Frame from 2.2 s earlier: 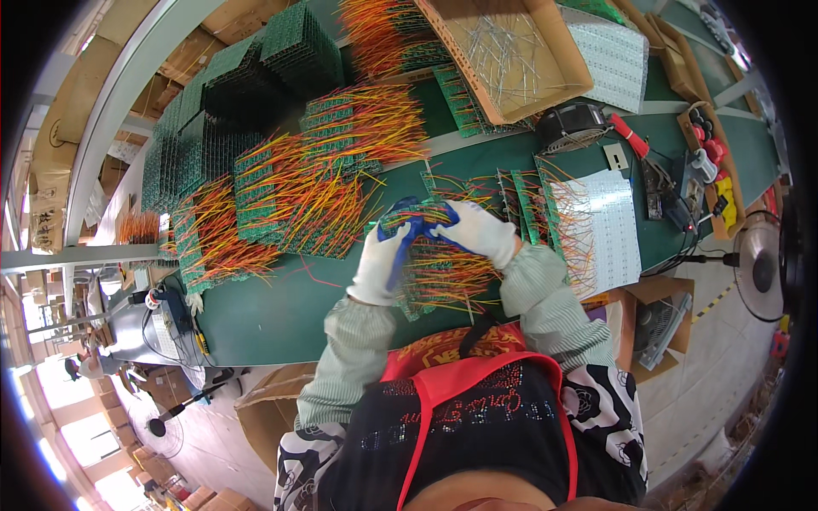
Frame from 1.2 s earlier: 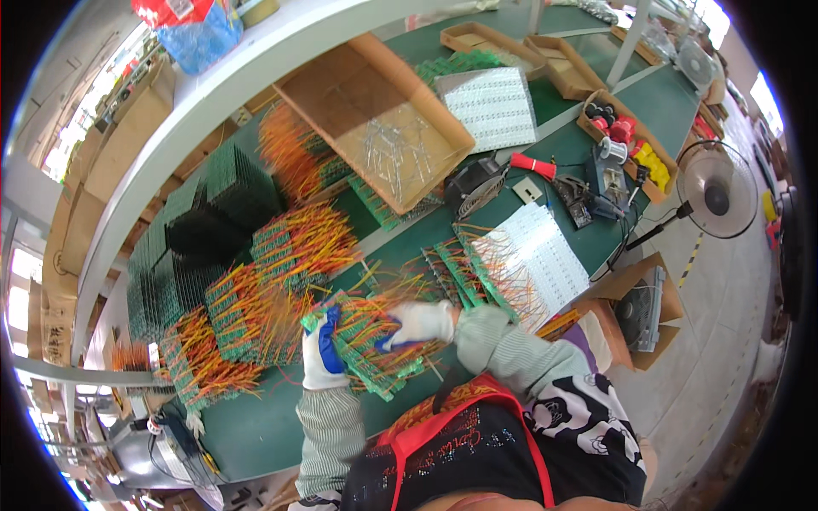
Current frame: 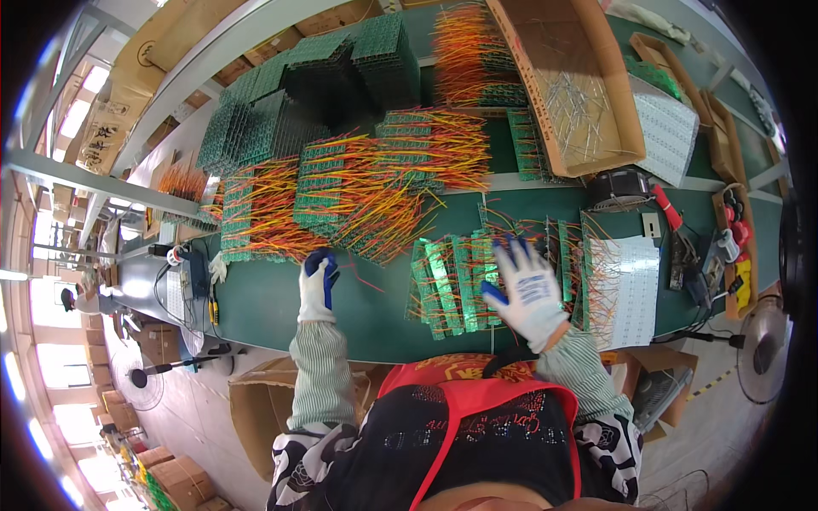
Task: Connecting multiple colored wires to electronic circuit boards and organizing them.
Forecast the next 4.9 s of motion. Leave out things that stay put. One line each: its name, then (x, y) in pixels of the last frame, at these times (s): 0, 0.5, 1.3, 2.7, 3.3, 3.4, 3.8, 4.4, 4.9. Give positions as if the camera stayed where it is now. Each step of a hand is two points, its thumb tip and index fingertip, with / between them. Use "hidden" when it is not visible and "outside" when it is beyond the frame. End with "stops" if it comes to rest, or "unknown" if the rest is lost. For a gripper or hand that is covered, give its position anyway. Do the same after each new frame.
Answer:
green circuit board with red and yellow wires: (373, 227) (367, 223) (462, 301) (481, 304) (480, 299) (478, 296) (470, 282) (482, 273) (481, 286)
left hand: (328, 260)/(325, 249) (343, 252)/(334, 241) (433, 277)/(437, 266) (466, 261)/(477, 250) (471, 258)/(480, 250) (471, 259)/(477, 249) (454, 253)/(450, 236) (467, 264)/(466, 247) (477, 266)/(482, 248)
right hand: (487, 293)/(503, 249) (439, 297)/(451, 250) (475, 281)/(469, 249) (475, 297)/(470, 272) (485, 283)/(478, 257) (478, 281)/(481, 253) (471, 267)/(484, 246) (486, 259)/(494, 235) (498, 261)/(484, 241)

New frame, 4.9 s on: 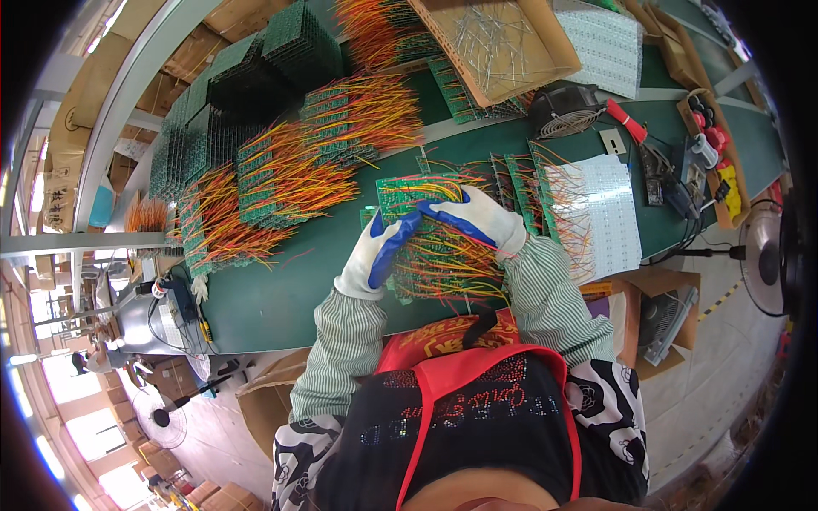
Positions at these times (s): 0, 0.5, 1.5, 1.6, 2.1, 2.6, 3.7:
green circuit board with red and yellow wires: (427, 238) (428, 232) (432, 233) (433, 235) (432, 232) (432, 227) (427, 213)
left hand: (410, 218)/(416, 199) (402, 213)/(403, 202) (410, 210)/(416, 202) (409, 213)/(414, 204) (409, 203)/(412, 198) stops
right hand: (430, 207)/(414, 191) (428, 211)/(432, 191) (433, 205)/(436, 186) (432, 208)/(438, 186) (428, 203)/(441, 181) (428, 198)/(440, 177) (430, 237)/(426, 220)

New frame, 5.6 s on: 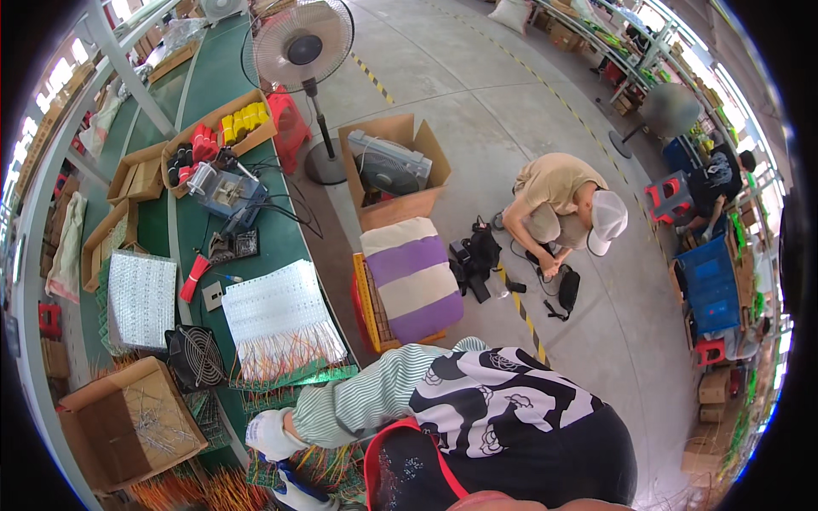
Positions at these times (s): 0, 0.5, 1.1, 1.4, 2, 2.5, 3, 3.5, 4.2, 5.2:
green circuit board with red and yellow wires: (288, 470) (280, 444) (290, 443) (285, 436) (291, 462) (294, 495) (313, 487) (327, 490) stops
left hand: (271, 469)/(268, 460) (267, 429)/(263, 421) (267, 429)/(259, 428) (256, 434)/(248, 433) (284, 472)/(292, 470) (284, 493)/(283, 484) (315, 491)/(310, 494) (333, 496)/outside (345, 508)/outside outside
right hand: (270, 455)/(264, 443) (260, 429)/(256, 412) (268, 424)/(265, 414) (264, 422)/(260, 403) (304, 462)/(298, 451) (309, 483)/(303, 474) (345, 480)/(341, 472) (337, 477)/(316, 455) (327, 464)/(309, 451) (353, 492)/(340, 504)

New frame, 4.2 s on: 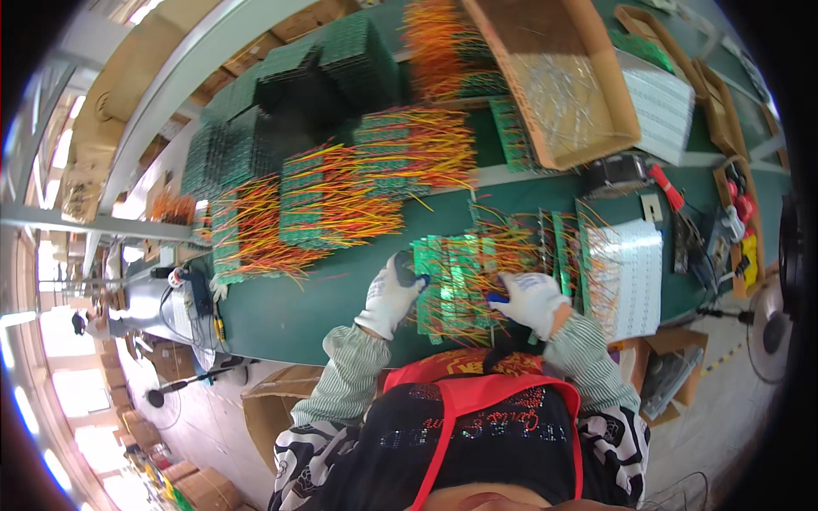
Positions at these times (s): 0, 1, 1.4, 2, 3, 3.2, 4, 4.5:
green circuit board with red and yellow wires: (318, 195) (308, 192) (341, 238) (455, 306) (451, 293) (465, 296) (445, 279) (439, 264)
left hand: (412, 281)/(400, 261) (275, 177)/(260, 167) (331, 246)/(312, 208) (433, 270)/(449, 257) (437, 275)/(435, 268) (438, 266)/(446, 255) (428, 275)/(432, 251) (430, 260)/(425, 235)
right hand: (493, 301)/(505, 278) (458, 326)/(440, 300) (447, 269)/(453, 176) (460, 298)/(456, 268) (451, 274)/(461, 248) (462, 263)/(468, 236) (446, 249)/(436, 219) (438, 236)/(434, 201)

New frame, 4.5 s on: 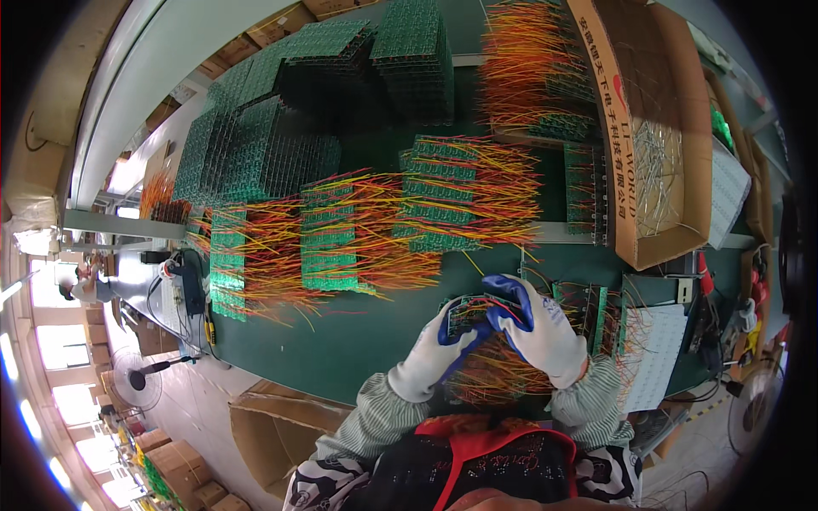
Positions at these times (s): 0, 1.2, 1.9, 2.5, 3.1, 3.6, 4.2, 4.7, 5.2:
green circuit board with red and yellow wires: (486, 342) (486, 340) (480, 344) (495, 362) (495, 362) (495, 362) (495, 362) (495, 362) hidden
green circuit board with red and yellow wires: (452, 185) (452, 185) (452, 185) (452, 185) (457, 187) (447, 203) (445, 227) (509, 382) (500, 385)
left hand: (476, 333)/(473, 301) (476, 322)/(468, 300) (476, 332)/(456, 298) (402, 271)/(386, 243) (414, 238)/(384, 209) (387, 267)/(381, 245) (367, 294)/(357, 252) (459, 425)/(440, 291) (492, 352)/(497, 322)
right hand: (496, 317)/(502, 277) (496, 314)/(505, 280) (486, 358)/(499, 331) (529, 368)/(552, 325) (495, 262)/(506, 223) (491, 252)/(504, 213) (474, 216)/(470, 161) (542, 381)/(549, 335) (507, 372)/(513, 341)

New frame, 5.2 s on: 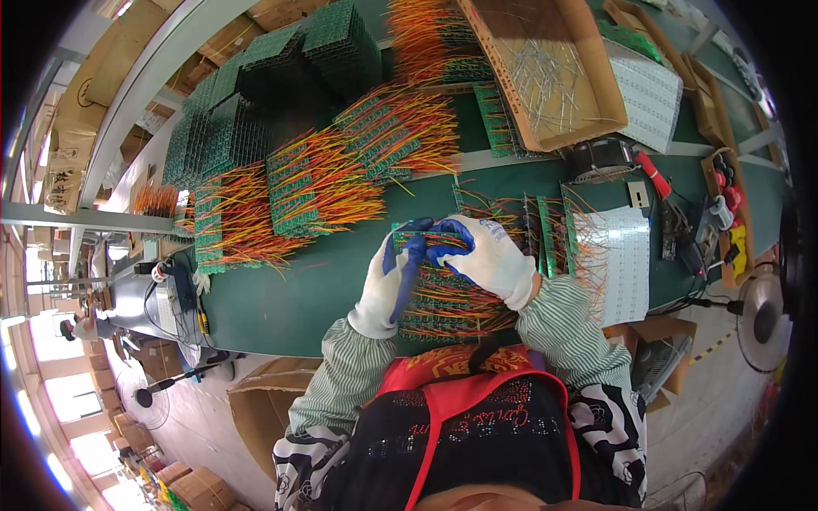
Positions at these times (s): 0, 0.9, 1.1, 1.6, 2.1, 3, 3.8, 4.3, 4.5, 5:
green circuit board with red and yellow wires: (441, 281) (450, 288) (452, 280) (459, 282) (449, 284) (449, 273) (449, 273) (449, 273) (449, 273) hidden
green circuit board with red and yellow wires: (390, 134) (390, 134) (390, 134) (390, 134) (390, 134) (390, 134) (390, 129) (402, 105) (410, 158) (463, 274)
left hand: (418, 241)/(422, 220) (441, 250)/(437, 230) (435, 246)/(434, 223) (431, 252)/(435, 232) (447, 247)/(437, 227) (395, 241)/(372, 200) (365, 155)/(349, 161) (340, 146)/(348, 147) (334, 163)/(359, 153) (412, 238)/(418, 212)
right hand: (437, 259)/(436, 230) (450, 250)/(453, 224) (452, 244)/(447, 210) (458, 246)/(464, 220) (456, 240)/(463, 230) (456, 269)/(463, 220) (414, 149)/(434, 140) (427, 112)/(434, 118) (453, 190)/(457, 189) (475, 249)/(487, 185)

